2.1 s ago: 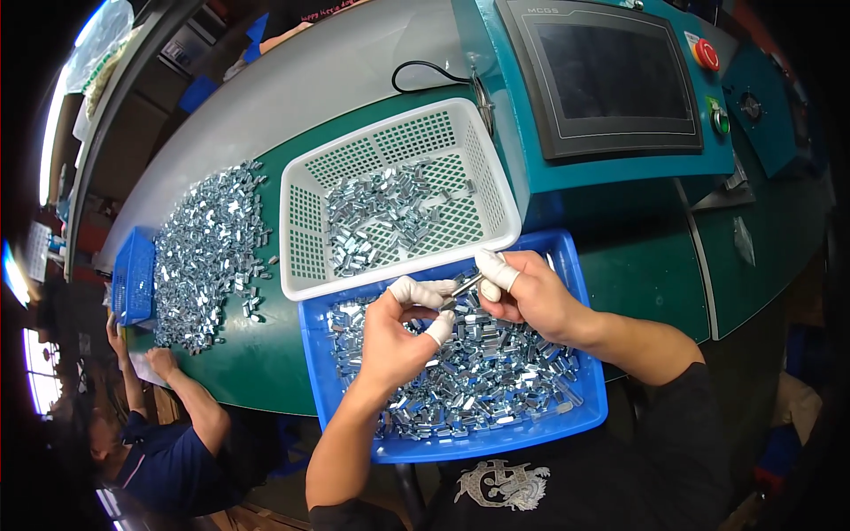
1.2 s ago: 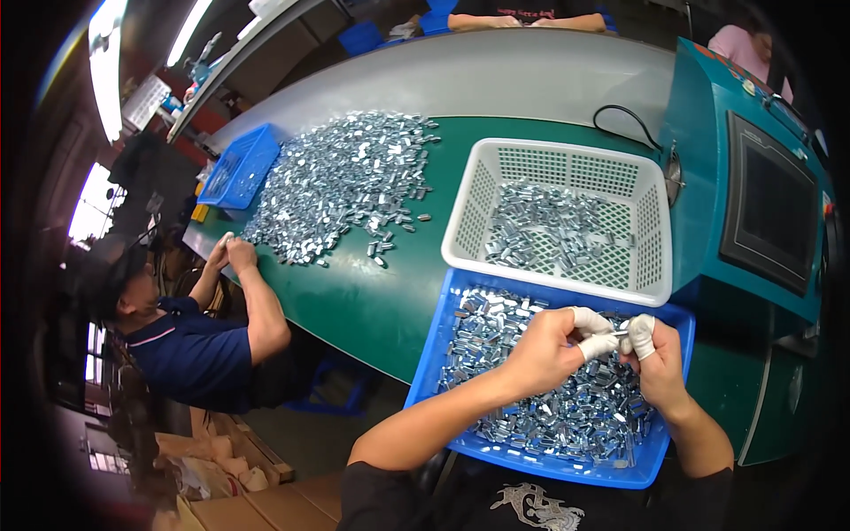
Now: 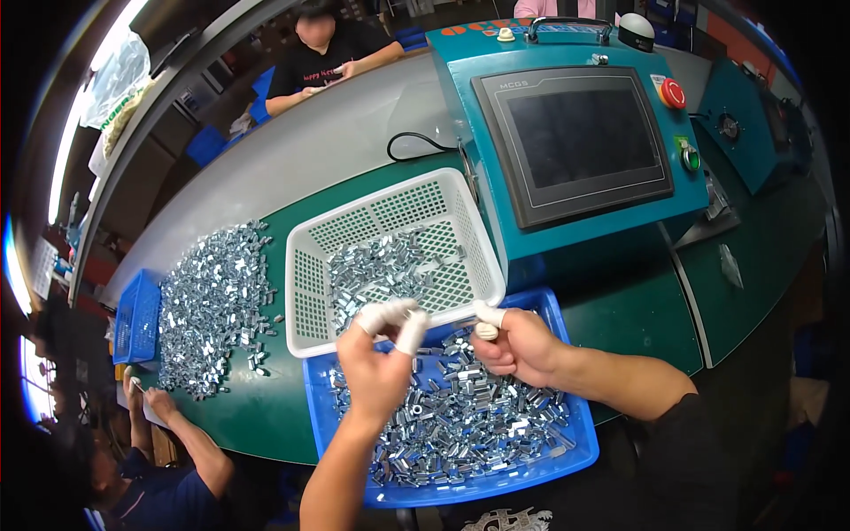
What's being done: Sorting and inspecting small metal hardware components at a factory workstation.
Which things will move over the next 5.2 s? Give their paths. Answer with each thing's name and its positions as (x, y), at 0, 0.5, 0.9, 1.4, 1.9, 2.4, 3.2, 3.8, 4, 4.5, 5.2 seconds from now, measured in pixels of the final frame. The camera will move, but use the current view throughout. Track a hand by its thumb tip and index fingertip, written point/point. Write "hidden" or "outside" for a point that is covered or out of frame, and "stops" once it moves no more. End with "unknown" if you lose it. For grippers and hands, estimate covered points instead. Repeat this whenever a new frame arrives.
steel thread gauge pin: (465, 325) (468, 327) (467, 332) (461, 334) (454, 358) (460, 360) (465, 343) (469, 331) (465, 335) (463, 343) (466, 358)
small silver coupling nut: hidden hidden hidden hidden (440, 364) (455, 363) (463, 367) hidden hidden hidden hidden
left hand: (421, 322)/(413, 306) (433, 361)/(429, 350) (432, 361)/(430, 353) (437, 369)/(431, 360) (441, 373)/(438, 355) (454, 374)/(452, 359) (466, 376)/(448, 366) (418, 352)/(416, 341) (416, 365)/(423, 352) (436, 370)/(436, 358) (458, 378)/(452, 363)
right hand: (480, 302)/(491, 345) (483, 302)/(489, 343) (482, 305)/(487, 346) (476, 314)/(482, 351) (465, 345)/(475, 366) (462, 346)/(477, 376) (462, 345)/(484, 385) (485, 308)/(489, 347) (481, 309)/(485, 347) (476, 322)/(487, 361) (472, 342)/(490, 374)

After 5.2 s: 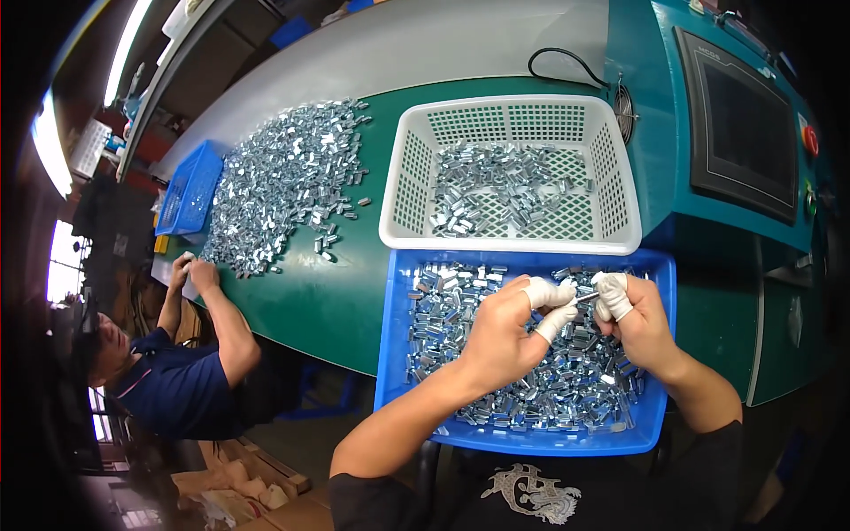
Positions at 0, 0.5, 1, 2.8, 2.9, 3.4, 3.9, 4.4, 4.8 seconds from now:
steel thread gauge pin: (587, 297) (590, 286) hidden (623, 271) (623, 272) (610, 287) hidden hidden hidden
small silver coupling nut: hidden hidden hidden hidden (576, 285) (578, 298) (580, 297) (582, 295) (586, 305)
left hand: (570, 316)/(571, 299) (573, 316)/(566, 280) (585, 316)/(591, 294) (566, 303)/(558, 288) (572, 303)/(563, 286) (579, 308)/(574, 294) (597, 325)/(582, 309) (571, 310)/(572, 290) (590, 319)/(588, 300)
right hand: (600, 283)/(602, 323) (605, 260)/(601, 312) (598, 274)/(590, 319) (643, 254)/(627, 280) (644, 254)/(631, 282) (630, 268)/(618, 297) (620, 263)/(615, 308) (594, 271)/(578, 319) (591, 282)/(577, 333)

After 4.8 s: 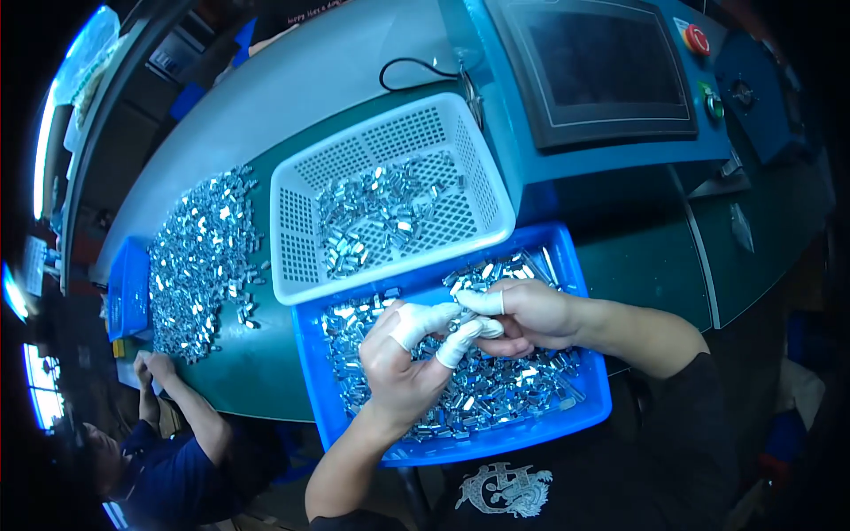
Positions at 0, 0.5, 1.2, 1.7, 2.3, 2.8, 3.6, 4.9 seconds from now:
steel thread gauge pin: hidden (454, 294) (460, 297) (443, 298) (432, 300) (446, 290) (459, 314) (465, 282)
small silver coupling nut: hidden hidden (445, 298) (416, 307) (409, 307) (420, 302) (453, 319) (380, 271)
left hand: (471, 328)/(457, 313) (385, 275)/(373, 257) (455, 305)/(442, 290) (426, 313)/(428, 290) (408, 313)/(392, 285) (409, 308)/(405, 296) (452, 330)/(445, 320) (392, 284)/(386, 267)
right hand: (464, 291)/(468, 343) (467, 270)/(473, 312) (474, 267)/(487, 310) (454, 271)/(466, 312) (447, 285)/(439, 304) (461, 275)/(469, 309) (462, 303)/(482, 333) (481, 257)/(491, 300)

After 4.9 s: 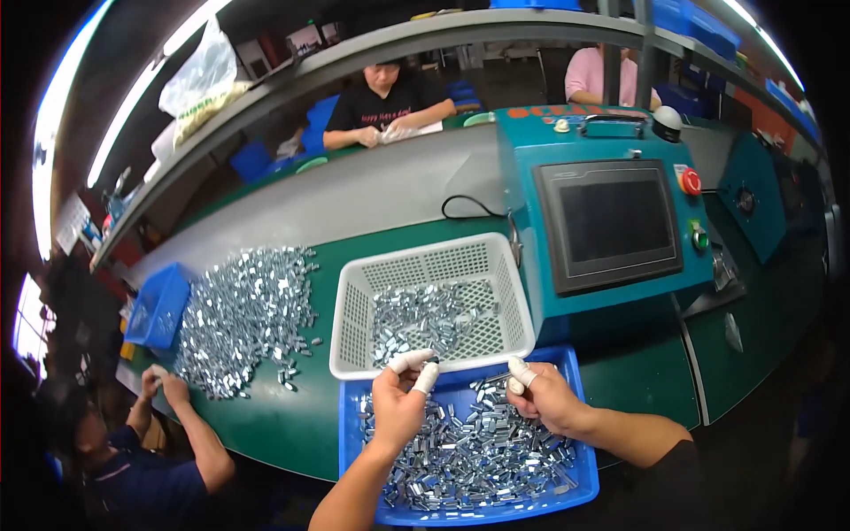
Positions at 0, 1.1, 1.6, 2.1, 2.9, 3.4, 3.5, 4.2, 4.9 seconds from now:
steel thread gauge pin: (498, 378) (483, 399) (484, 400) (505, 376) (505, 384) (496, 377) (492, 384) (511, 384) (510, 393)
small silver coupling nut: hidden hidden hidden hidden hidden (474, 389) (474, 391) (496, 394) (498, 396)
left hand: (440, 371)/(437, 358) outside outside/(441, 440) (421, 381)/(432, 356) (470, 423)/(462, 414) (474, 397)/(470, 384) (477, 401)/(475, 383) (495, 402)/(491, 391) (502, 406)/(493, 388)
right hand: (513, 360)/(516, 394) (494, 388)/(503, 415) (496, 383)/(502, 410) (523, 364)/(519, 394) (524, 364)/(520, 399) (513, 362)/(513, 393) (509, 372)/(509, 397) (521, 365)/(526, 397) (516, 378)/(516, 408)

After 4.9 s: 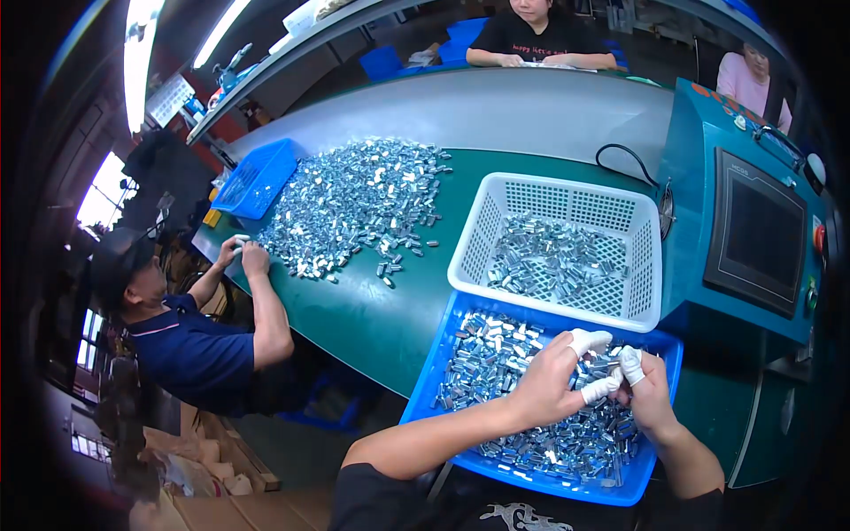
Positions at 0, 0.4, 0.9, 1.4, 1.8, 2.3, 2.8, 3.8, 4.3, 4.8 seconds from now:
steel thread gauge pin: (615, 362) (606, 363) (616, 355) (605, 357) (601, 367) (602, 363) (603, 364) (611, 358) (610, 362) (615, 340)
small silver coupling nut: (604, 361) (598, 362) (567, 313) hidden hidden hidden hidden hidden hidden hidden
small silver coupling nut: hidden hidden hidden (590, 355) (588, 368) (590, 365) (590, 367) (600, 358) (608, 361) hidden
left hand: (607, 372)/(605, 350) (594, 370)/(594, 364) (569, 326)/(570, 312) (586, 361)/(588, 350) (583, 373)/(581, 372) (585, 371)/(584, 367) (591, 377)/(591, 361) (603, 381)/(606, 339) (602, 370)/(607, 352) (569, 339)/(568, 330)
right hand: (627, 349)/(614, 381) (619, 354)/(609, 383) (640, 340)/(624, 374) (623, 352)/(611, 375) (614, 360)/(606, 382) (616, 355)/(608, 385) (616, 352)/(608, 386) (627, 340)/(611, 379) (621, 343)/(617, 385) (635, 331)/(624, 365)

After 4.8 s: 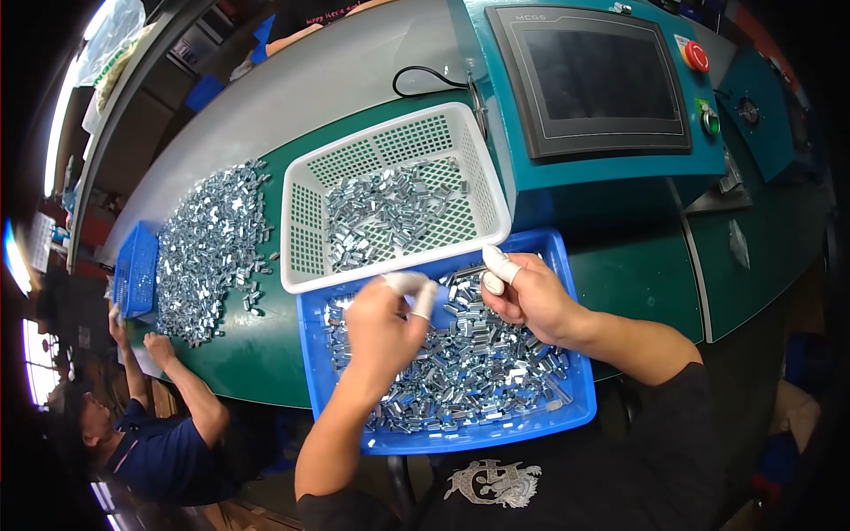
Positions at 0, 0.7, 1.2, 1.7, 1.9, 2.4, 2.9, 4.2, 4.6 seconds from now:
steel thread gauge pin: (470, 271) (466, 282) (463, 293) (466, 302) (470, 288) (472, 279) (473, 270) (488, 275) (488, 283)
small silver coupling nut: hidden (439, 300) (445, 300) (459, 306) (453, 296) (468, 314) (395, 255) hidden hidden
left hand: (425, 290)/(419, 282) (445, 311)/(430, 299) (442, 309)/(437, 296) (460, 319)/(449, 300) (466, 321)/(443, 281) (472, 323)/(460, 307) (403, 267)/(392, 245) (466, 300)/(462, 282) (471, 302)/(472, 291)
right hand: (489, 250)/(494, 291) (484, 258)/(492, 302) (478, 275)/(487, 311) (471, 282)/(485, 321) (479, 270)/(487, 310) (472, 285)/(458, 335) (494, 247)/(508, 298) (505, 251)/(514, 292) (497, 264)/(508, 301)

